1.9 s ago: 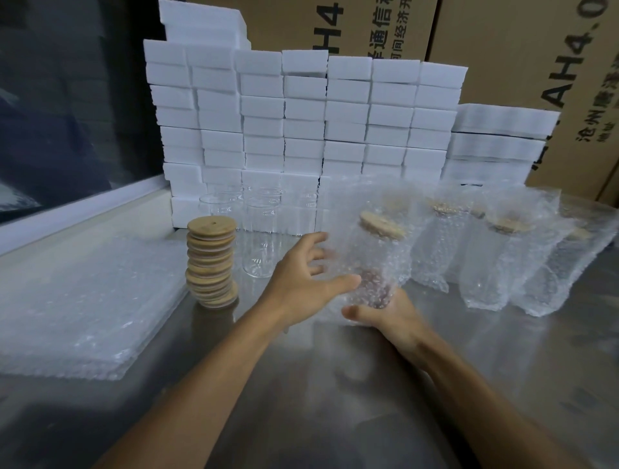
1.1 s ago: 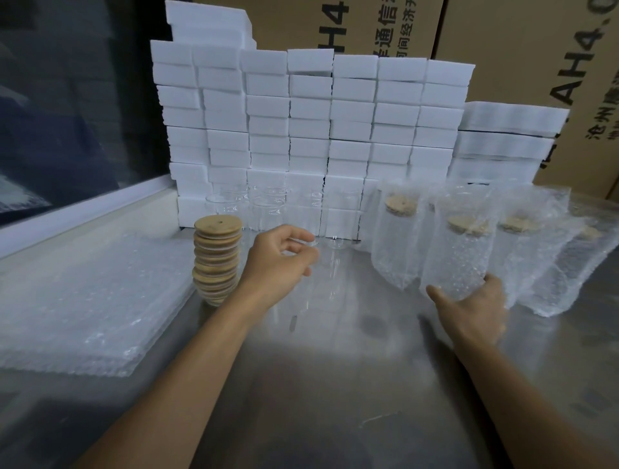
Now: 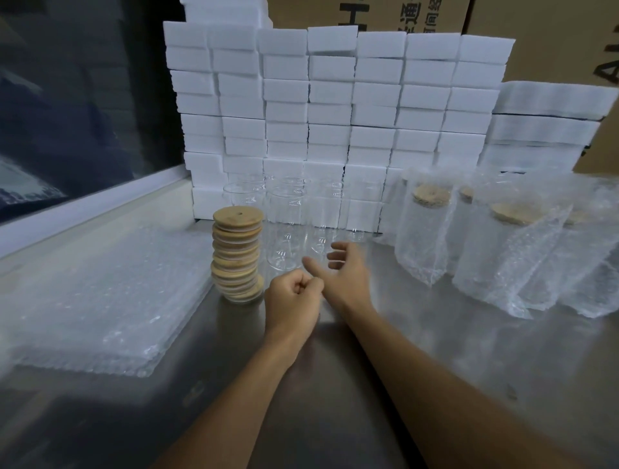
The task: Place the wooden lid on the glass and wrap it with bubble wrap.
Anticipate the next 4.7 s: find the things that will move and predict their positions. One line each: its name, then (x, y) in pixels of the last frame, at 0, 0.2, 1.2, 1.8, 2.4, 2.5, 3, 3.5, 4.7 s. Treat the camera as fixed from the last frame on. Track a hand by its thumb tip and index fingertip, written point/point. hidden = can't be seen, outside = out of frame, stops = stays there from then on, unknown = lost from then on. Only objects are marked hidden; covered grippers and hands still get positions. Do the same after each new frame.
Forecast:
clear drinking glass: (286, 224) (286, 224) (342, 246) (329, 275) (329, 282) (329, 282) (329, 282) (337, 273) (360, 274)
round wooden lid: (238, 217) (238, 217) (238, 217) (245, 213) (252, 210) (270, 194) (377, 177) (385, 191) hidden
left hand: (316, 286)/(309, 299) (316, 287)/(300, 301) (328, 264)/(315, 280) (284, 218)/(253, 198) (271, 218)/(250, 204) (293, 207)/(267, 187) (366, 196)/(330, 170) (371, 283)/(318, 245) (393, 304)/(359, 244)
right hand: (303, 259)/(329, 246) (277, 255)/(313, 234) (313, 280)/(344, 256) (302, 326)/(337, 281) (376, 216)/(385, 202) (378, 216)/(389, 191) (378, 191)/(383, 177) (387, 201)/(384, 186) (382, 208)/(371, 220)

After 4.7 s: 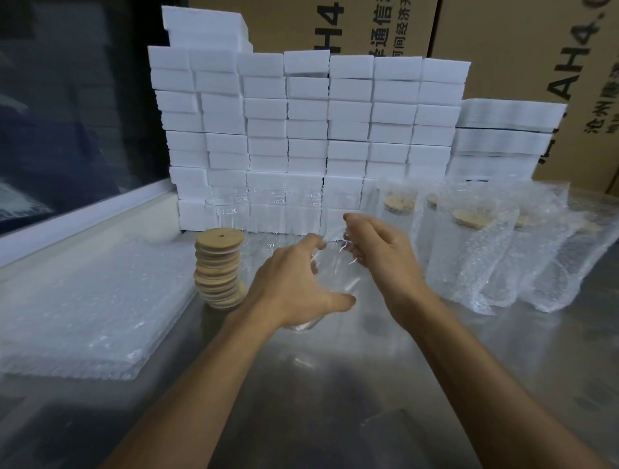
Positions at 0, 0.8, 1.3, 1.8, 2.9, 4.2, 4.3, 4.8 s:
clear drinking glass: (327, 277) (328, 285) (332, 285) (334, 281) (359, 284) stops
round wooden lid: hidden (330, 240) (343, 234) (342, 234) (364, 226) stops
bubble wrap bag: (95, 303) (95, 303) (95, 303) (95, 303) (261, 173) (309, 274) (307, 283) (300, 275)
left hand: (358, 303)/(330, 250) (351, 303)/(333, 258) (331, 262)/(315, 205) (167, 242)/(172, 237) (265, 194)/(265, 207) (313, 242)/(319, 251) (335, 232)/(332, 256) (289, 244)/(294, 240)
right hand: (346, 217)/(337, 228) (300, 261)/(324, 237) (311, 258)/(339, 231) (313, 273)/(347, 233) (388, 183)/(386, 194) (328, 248)/(346, 260) (313, 251)/(338, 264) (369, 210)/(380, 215)

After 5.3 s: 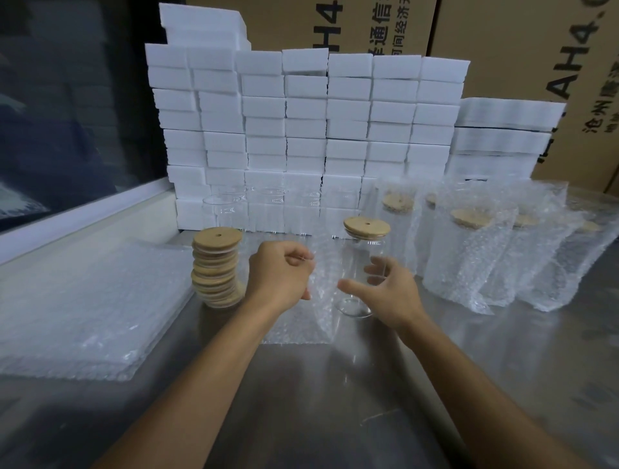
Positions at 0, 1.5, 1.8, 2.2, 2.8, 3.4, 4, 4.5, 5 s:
clear drinking glass: (361, 274) (365, 211) (354, 217) (345, 226) (329, 264) (317, 280) (305, 277) (316, 282) (317, 285)
round wooden lid: (367, 227) (415, 180) (392, 164) (365, 179) (342, 221) (335, 238) (322, 235) (318, 235) (317, 239)
bubble wrap bag: (311, 285) (331, 278) (332, 279) (332, 284) (322, 289) (315, 284) (306, 275) (318, 272) (321, 275)
left hand: (307, 261)/(312, 259) (300, 264)/(313, 248) (319, 271)/(314, 233) (315, 281)/(307, 234) (326, 276)/(310, 236) (329, 247)/(318, 203) (313, 223)/(286, 193) (302, 217)/(295, 197) (309, 216)/(293, 239)
right hand: (335, 282)/(367, 258) (366, 189)/(345, 210) (335, 199)/(334, 208) (313, 251)/(340, 208) (336, 207)/(318, 224) (322, 232)/(343, 211) (315, 245)/(330, 237) (352, 223)/(360, 215) (360, 204)/(368, 203)

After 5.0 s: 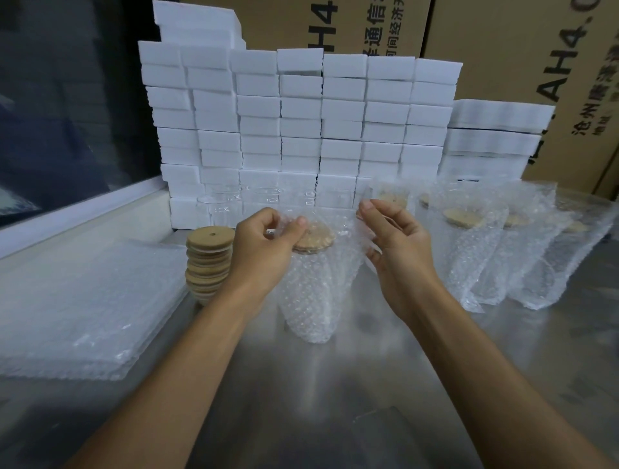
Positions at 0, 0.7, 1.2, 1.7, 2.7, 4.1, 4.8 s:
clear drinking glass: (310, 283) (366, 265) (408, 258) (410, 255) stops
round wooden lid: (311, 238) (370, 225) (415, 217) stops
bubble wrap bag: (315, 274) (373, 257) (416, 251) (418, 249) stops
round wooden lid: (211, 237) (211, 237) (211, 237) (211, 237) (211, 237) (222, 235) (271, 201)
left hand: (304, 215)/(288, 238) (291, 206)/(282, 212) (291, 219)/(287, 218) (306, 269)/(309, 269) (298, 291)/(302, 285) (237, 245)/(216, 223) (296, 204)/(282, 197)
right hand: (354, 204)/(362, 203) (338, 285)/(367, 265) (384, 267)/(426, 263) (404, 273)/(432, 271) (283, 244)/(321, 230) (349, 251)/(331, 264) (298, 223)/(293, 183)

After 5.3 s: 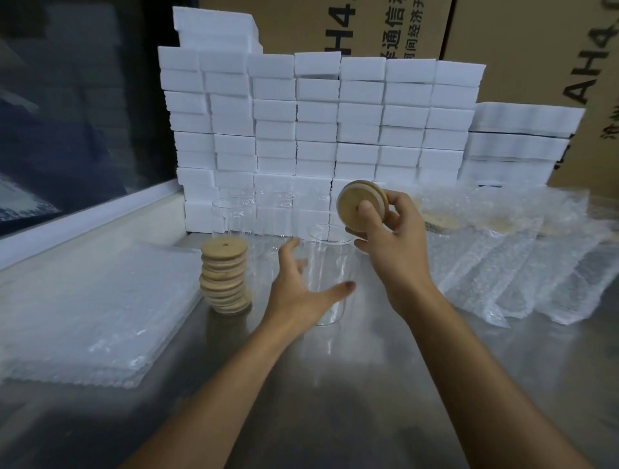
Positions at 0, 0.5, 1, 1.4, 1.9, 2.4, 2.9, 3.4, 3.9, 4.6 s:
clear drinking glass: (327, 274) (328, 261) (334, 275) (338, 269) (336, 275) (326, 289) (329, 289) (329, 286) (332, 284) (337, 283)
round wooden lid: (362, 206) (363, 212) (364, 221) (365, 222) (367, 217) (334, 239) (336, 239) (336, 237) (340, 236) hidden
bubble wrap bag: (104, 311) (104, 311) (104, 311) (104, 311) (104, 311) (104, 311) (104, 311) (104, 311) (94, 316) (280, 206)
left hand: (356, 280)/(304, 236) (351, 285)/(314, 234) (347, 278)/(344, 266) (365, 284)/(337, 243) (364, 279)/(355, 253) (355, 304)/(328, 256) (331, 266)/(313, 221) (144, 252)/(151, 243) (167, 276)/(162, 283) (303, 260)/(309, 262)
right hand: (364, 201)/(367, 197) (351, 209)/(350, 195) (370, 195)/(348, 199) (362, 197)/(347, 198) (358, 188)/(348, 206) (298, 247)/(321, 214) (301, 257)/(341, 215) (299, 269)/(332, 233) (304, 262)/(336, 231) (339, 216)/(327, 227)

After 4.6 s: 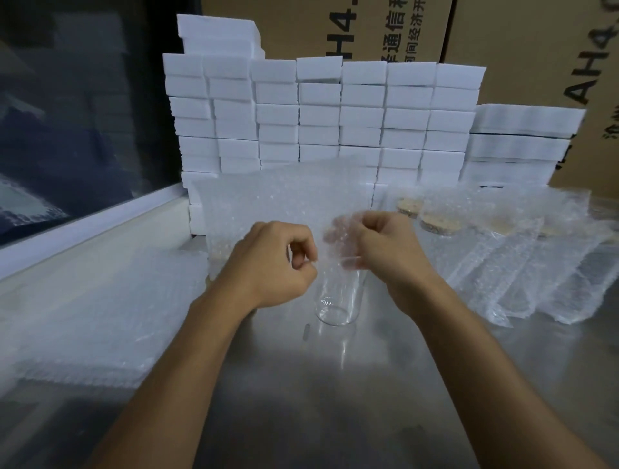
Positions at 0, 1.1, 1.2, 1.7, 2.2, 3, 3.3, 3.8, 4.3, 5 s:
clear drinking glass: (340, 285) (340, 285) (338, 282) (356, 205) (341, 202) (368, 202) (359, 204) (335, 223) (324, 254) (324, 284)
round wooden lid: hidden (348, 236) (346, 234) (403, 174) (388, 188) (420, 176) (409, 169) (354, 166) (330, 205) (335, 243)
bubble wrap bag: (285, 211) (287, 256) (288, 259) (295, 284) (313, 283) (328, 283) (324, 285) (328, 294) stops
left hand: (307, 262)/(313, 264) (277, 230)/(289, 239) (280, 234)/(294, 240) (293, 245)/(297, 259) (297, 244)/(306, 267) (311, 258)/(328, 254) (305, 271)/(311, 243) (302, 289)/(303, 245) (306, 289)/(302, 247) (322, 281)/(324, 237)
right hand: (342, 219)/(330, 229) (328, 251)/(368, 224) (313, 278)/(349, 245) (372, 168)/(339, 205) (375, 157)/(322, 210) (397, 165)/(351, 195) (377, 167)/(339, 198) (313, 233)/(333, 197) (301, 282)/(323, 227) (319, 234)/(329, 238)

